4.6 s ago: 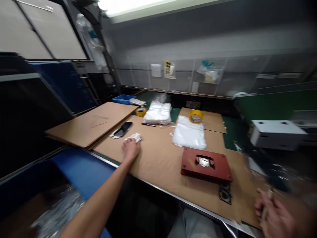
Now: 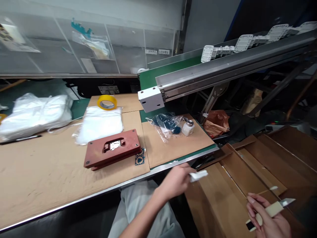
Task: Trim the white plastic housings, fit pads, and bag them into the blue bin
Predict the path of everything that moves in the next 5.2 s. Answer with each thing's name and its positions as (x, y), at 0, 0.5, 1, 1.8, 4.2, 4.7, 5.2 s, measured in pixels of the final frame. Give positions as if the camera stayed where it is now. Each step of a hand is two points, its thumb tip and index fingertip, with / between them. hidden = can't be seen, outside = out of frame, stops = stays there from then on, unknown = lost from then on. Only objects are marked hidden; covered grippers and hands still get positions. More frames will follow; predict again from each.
white work glove: (198, 175) outside outside stops
craft knife with beige handle: (270, 212) (186, 152) (180, 142) (182, 138) hidden (125, 221) (115, 232)
thin wooden cotton swab: (267, 190) (176, 148) (172, 141) (175, 148) stops
white plastic housing: (217, 52) (217, 52) (217, 52) (217, 52) hidden hidden outside
left hand: (186, 179)/(199, 177) outside (11, 163)/(5, 150) (162, 138)/(159, 132) unknown
right hand: (248, 199)/(250, 196) (181, 154)/(182, 155) (177, 142)/(178, 145) (180, 138)/(182, 142) unknown

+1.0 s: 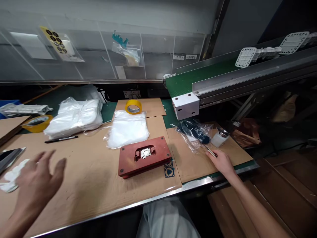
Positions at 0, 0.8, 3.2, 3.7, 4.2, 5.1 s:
craft knife with beige handle: (212, 153) (213, 147) hidden outside outside outside
thin wooden cotton swab: (204, 151) (209, 159) stops
white plastic housing: (257, 55) (257, 55) hidden hidden outside outside
left hand: (65, 161)/(61, 148) (192, 145)/(187, 139) unknown

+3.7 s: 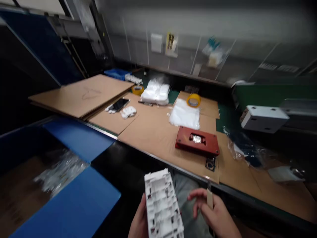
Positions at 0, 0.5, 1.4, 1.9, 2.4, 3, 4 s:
craft knife with beige handle: (210, 204) (202, 204) (206, 215) (208, 215) (219, 215) (214, 213) (193, 235)
white plastic housing: hidden outside (184, 226) (184, 225) (167, 196) (164, 202) hidden
right hand: (193, 200)/(188, 197) (187, 206)/(183, 194) (193, 225)/(185, 198) (194, 222)/(187, 199) (206, 203)/(202, 198) (199, 205)/(198, 201) outside/(194, 228)

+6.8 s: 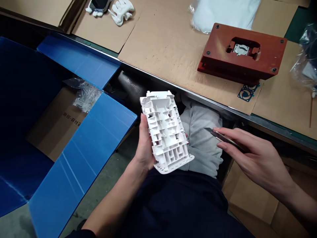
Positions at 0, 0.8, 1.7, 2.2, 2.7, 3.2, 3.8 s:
craft knife with beige handle: (225, 139) (201, 140) (206, 130) (206, 126) (197, 133) (197, 136) (196, 140)
white plastic housing: (166, 132) (182, 144) (175, 135) (157, 121) (147, 113) (145, 114) (145, 116)
left hand: (143, 113)/(180, 119) (169, 122)/(194, 127) (159, 121)/(183, 119) (167, 122)/(164, 111) (166, 117)/(153, 102) (165, 120)/(149, 103) (164, 118)/(150, 105)
right hand: (220, 146)/(214, 131) (193, 198)/(173, 173) (200, 146)/(186, 138) (202, 128)/(202, 120) (188, 141)/(193, 123) (188, 141)/(191, 126) (187, 143)/(189, 130)

